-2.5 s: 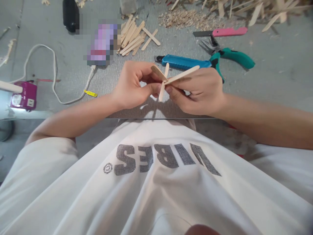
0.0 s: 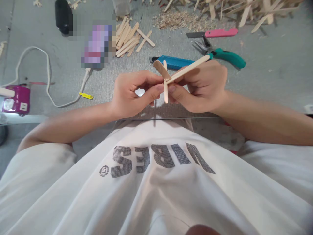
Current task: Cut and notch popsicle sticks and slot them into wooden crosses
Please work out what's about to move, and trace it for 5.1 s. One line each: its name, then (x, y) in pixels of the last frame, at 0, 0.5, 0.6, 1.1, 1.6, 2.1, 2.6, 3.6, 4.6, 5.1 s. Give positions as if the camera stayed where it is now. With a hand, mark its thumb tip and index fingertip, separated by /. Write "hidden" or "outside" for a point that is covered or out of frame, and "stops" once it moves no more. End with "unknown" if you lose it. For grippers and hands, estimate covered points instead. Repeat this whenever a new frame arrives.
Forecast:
wooden popsicle stick cross: (164, 78) (161, 72) (160, 71) (158, 68) (161, 70) (157, 84) (155, 75) (144, 60) (152, 80) (154, 86)
notched popsicle stick: (183, 72) (176, 64) (174, 61) (169, 63) (166, 66) (167, 85) (165, 71) (152, 38) (165, 66) (167, 79)
blue utility knife: (178, 63) (178, 63) (178, 63) (178, 63) (178, 63) (178, 63) (178, 63) (200, 33) (184, 75) (179, 84)
left hand: (166, 90)/(163, 89) (169, 85)/(161, 88) (170, 82)/(160, 88) (162, 72)/(158, 58) (163, 74)/(155, 66) (163, 86)/(162, 78) (161, 76)/(156, 76) (147, 46)/(145, 58) (161, 74)/(150, 81) (154, 89)/(156, 87)
right hand: (159, 92)/(164, 92) (157, 89)/(163, 89) (158, 88)/(163, 88) (158, 78)/(160, 83) (161, 79)/(166, 85) (155, 83)/(162, 91) (156, 81)/(161, 93) (171, 66)/(173, 73) (174, 87)/(182, 78) (169, 94)/(185, 84)

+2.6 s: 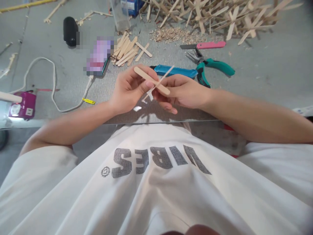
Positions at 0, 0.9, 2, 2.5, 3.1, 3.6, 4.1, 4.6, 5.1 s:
wooden popsicle stick cross: (153, 82) (142, 70) (150, 86) (152, 92) (148, 81) (150, 83) (150, 84) (152, 85) (152, 87)
notched popsicle stick: (161, 79) (149, 51) (161, 75) (163, 86) (160, 72) (163, 76) (164, 76) stops
blue utility knife: (177, 72) (189, 48) (178, 83) (174, 90) (180, 77) (172, 88) (172, 89) (174, 88) (170, 89)
left hand: (157, 84)/(153, 83) (145, 58)/(144, 68) (157, 81)/(148, 87) (152, 95)/(154, 92) (150, 76)/(149, 79) (155, 85)/(147, 80) (156, 82)/(149, 82) (156, 77)/(151, 81) (158, 76)/(152, 86)
right hand: (153, 88)/(158, 98) (167, 75)/(170, 80) (169, 93)/(178, 85) (165, 99)/(180, 90) (174, 83)/(168, 80) (165, 96)/(155, 80) (164, 98)/(154, 80) (167, 98)/(160, 86) (168, 100)/(155, 83)

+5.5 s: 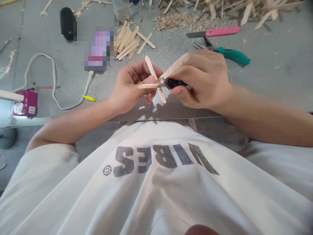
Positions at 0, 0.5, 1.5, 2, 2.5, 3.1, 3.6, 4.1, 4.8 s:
wooden popsicle stick cross: (156, 83) (155, 88) (155, 93) (154, 96) (153, 96) (152, 96) (154, 96) (152, 92) (147, 65)
notched popsicle stick: (170, 70) (168, 79) (169, 85) (168, 88) (165, 88) (164, 87) (165, 87) (164, 83) (159, 56)
blue utility knife: (175, 84) (172, 89) (172, 94) (173, 96) (172, 95) (173, 95) (177, 95) (176, 94) (169, 79)
left hand: (162, 68)/(155, 82) (165, 86)/(152, 87) (166, 93)/(151, 91) (166, 100)/(150, 92) (166, 90)/(149, 91) (167, 86)/(148, 91) (169, 87)/(149, 90) (169, 86)/(148, 87) (154, 73)/(148, 56)
right hand: (173, 94)/(159, 78) (171, 94)/(157, 87) (169, 102)/(156, 91) (171, 103)/(158, 96) (168, 105)/(156, 96) (164, 105)/(157, 98) (169, 105)/(160, 98) (172, 103)/(161, 93) (162, 70)/(160, 78)

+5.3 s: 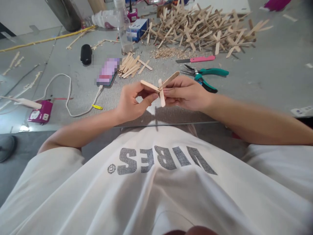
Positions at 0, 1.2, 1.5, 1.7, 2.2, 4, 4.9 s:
wooden popsicle stick cross: (158, 90) (160, 92) (160, 95) (161, 97) (163, 97) (161, 94) (161, 95)
notched popsicle stick: (167, 82) (167, 84) (167, 87) (167, 89) (172, 89) (163, 83) (163, 86)
left hand: (160, 100)/(158, 96) (160, 99)/(158, 97) (160, 102)/(160, 99) (160, 104)/(160, 102) (161, 110)/(159, 90) (162, 97)/(157, 93) (162, 97)/(154, 93)
right hand: (161, 94)/(163, 99) (160, 94)/(161, 102) (161, 96)/(164, 103) (160, 102)/(165, 104) (163, 99)/(168, 102) (171, 97)/(157, 91) (163, 102)/(162, 100)

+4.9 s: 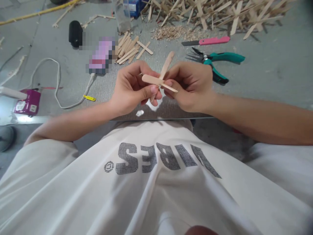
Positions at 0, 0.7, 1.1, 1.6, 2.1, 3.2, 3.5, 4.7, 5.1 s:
wooden popsicle stick cross: (160, 83) (163, 79) (164, 71) (170, 63) (200, 21) (155, 69) stops
notched popsicle stick: (164, 72) (168, 69) (167, 66) (163, 80) (172, 85) (149, 59) (154, 67) (160, 75) (161, 80)
blue utility knife: (196, 75) (196, 75) (196, 75) (196, 75) (196, 75) (184, 50) (171, 79) (165, 90) (162, 93)
left hand: (161, 85)/(152, 81) (174, 87)/(157, 84) (170, 88)/(156, 74) (168, 87)/(159, 50) (170, 97)/(160, 80) (155, 69)/(147, 73) (157, 74)/(151, 80) (166, 88)/(150, 93) (167, 93)/(151, 96)
right hand: (163, 92)/(162, 90) (165, 89)/(165, 92) (170, 83)/(169, 83) (176, 64)/(176, 70) (192, 19)/(191, 41) (186, 55)/(181, 59) (168, 87)/(165, 80) (166, 95)/(153, 88) (161, 98)/(154, 93)

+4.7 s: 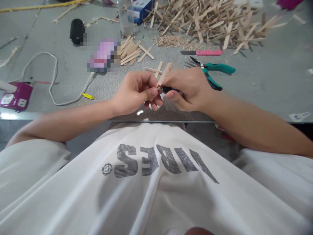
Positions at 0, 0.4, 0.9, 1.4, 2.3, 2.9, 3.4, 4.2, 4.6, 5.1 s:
notched popsicle stick: (163, 77) (163, 82) (161, 83) (163, 91) (163, 95) (162, 93) (162, 88) (163, 95) (165, 89) (166, 75)
blue utility knife: (169, 91) (166, 94) (164, 94) (166, 100) (167, 103) (165, 101) (165, 98) (167, 104) (169, 98) (184, 88)
left hand: (169, 89)/(151, 94) (169, 95)/(152, 97) (171, 93)/(152, 96) (168, 101)/(152, 99) (169, 104)/(153, 101) (164, 104)/(153, 103) (164, 100)/(150, 101) (169, 108)/(154, 103) (173, 103)/(155, 99) (175, 87)/(156, 91)
right hand: (168, 96)/(154, 90) (163, 100)/(154, 96) (162, 101)/(156, 98) (165, 106)/(152, 100) (165, 110)/(155, 102) (162, 108)/(151, 99) (159, 105)/(154, 99) (162, 113)/(155, 103) (168, 105)/(156, 100) (168, 98)/(161, 88)

